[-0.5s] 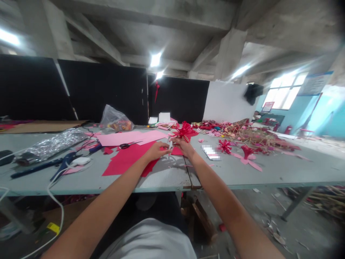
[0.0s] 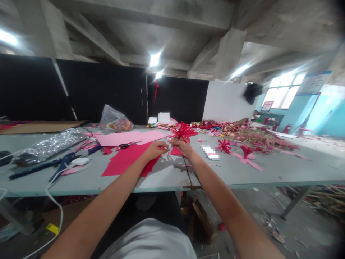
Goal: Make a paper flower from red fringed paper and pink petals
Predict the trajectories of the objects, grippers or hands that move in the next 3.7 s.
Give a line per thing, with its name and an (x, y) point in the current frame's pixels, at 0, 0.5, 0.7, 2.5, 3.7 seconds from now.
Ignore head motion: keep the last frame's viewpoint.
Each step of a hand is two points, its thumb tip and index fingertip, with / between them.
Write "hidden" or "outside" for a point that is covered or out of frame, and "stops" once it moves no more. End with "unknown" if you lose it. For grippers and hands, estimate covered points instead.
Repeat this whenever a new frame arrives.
red fringed paper flower: (182, 132) (181, 131) (181, 131) hidden (184, 145)
white tape roll: (169, 147) (170, 147) (170, 147) (165, 137) (147, 194)
left hand: (170, 150)/(168, 150) (168, 150)/(168, 150) (168, 150)/(167, 150) (170, 146)/(169, 144) (148, 215)/(153, 213)

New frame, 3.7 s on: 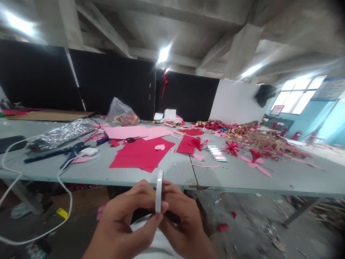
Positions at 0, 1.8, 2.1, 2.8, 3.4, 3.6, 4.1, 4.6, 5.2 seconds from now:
white tape roll: (160, 191) (166, 201) (168, 196) (173, 199) (171, 198) (172, 199) (170, 195) (170, 195) (168, 201)
left hand: (160, 212)/(166, 211) (149, 222)/(154, 203) (154, 216)/(164, 211) (163, 217)/(160, 221) (164, 216)/(161, 220) (162, 219)/(162, 225) (163, 215)/(171, 215) (163, 213)/(162, 201) (155, 211)/(162, 211)
right hand: (154, 225)/(147, 212) (164, 228)/(174, 243) (165, 222)/(164, 234) (171, 230)/(167, 242) (169, 228)/(175, 237) (169, 229)/(176, 240) (172, 223)/(176, 234) (172, 220)/(177, 233) (172, 218)/(178, 225)

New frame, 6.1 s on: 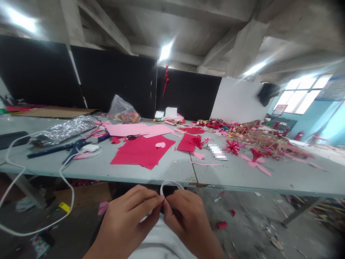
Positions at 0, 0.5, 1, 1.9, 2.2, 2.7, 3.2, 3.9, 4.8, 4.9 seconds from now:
white tape roll: (171, 191) (162, 208) (199, 166) (203, 167) stops
pink paper petal: (159, 145) (159, 145) (159, 145) (159, 144) (159, 144) (157, 137) stops
left hand: (159, 203)/(166, 201) (152, 223)/(163, 229) (147, 155)/(146, 156) (154, 143)/(153, 140) (156, 144)/(154, 142) (158, 139)/(156, 138) (158, 142)/(155, 137) (158, 142)/(158, 141) stops
right hand: (167, 204)/(169, 215) (171, 205)/(169, 221) (196, 168)/(198, 171) (160, 146)/(159, 140) (159, 145)/(160, 143) (163, 140)/(164, 140) (160, 141)/(162, 142) stops

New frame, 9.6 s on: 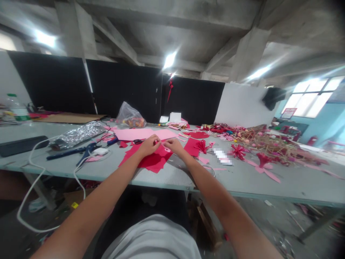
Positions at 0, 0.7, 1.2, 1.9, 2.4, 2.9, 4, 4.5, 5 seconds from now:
red fringed paper flower: (202, 146) (202, 146) (202, 146) (202, 146) (202, 146) (202, 146) (201, 146) (197, 136) (191, 134)
pink paper petal: (163, 142) (163, 142) (163, 142) (164, 143) (164, 143) (163, 143) (160, 142) (163, 141) (174, 137)
left hand: (160, 142)/(160, 144) (161, 143)/(161, 144) (161, 141)/(160, 144) (152, 143)/(151, 144) (157, 138)/(157, 138) (162, 145)/(160, 147) (159, 142)/(159, 131) (165, 143)/(165, 138) (177, 137)/(177, 137)
right hand: (164, 143)/(165, 147) (164, 143)/(164, 146) (165, 143)/(164, 145) (164, 143)/(166, 146) (165, 143)/(166, 145) (164, 147)/(167, 149) (203, 150)/(206, 148) (198, 140)/(201, 141) unknown

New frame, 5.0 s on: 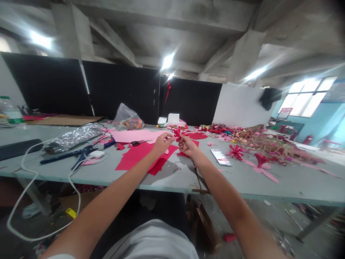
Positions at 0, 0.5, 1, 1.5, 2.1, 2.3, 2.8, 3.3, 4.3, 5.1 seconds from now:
red fringed paper flower: (189, 136) (182, 134) (179, 136) (178, 136) (179, 136) (179, 136) (180, 135) (181, 136) stops

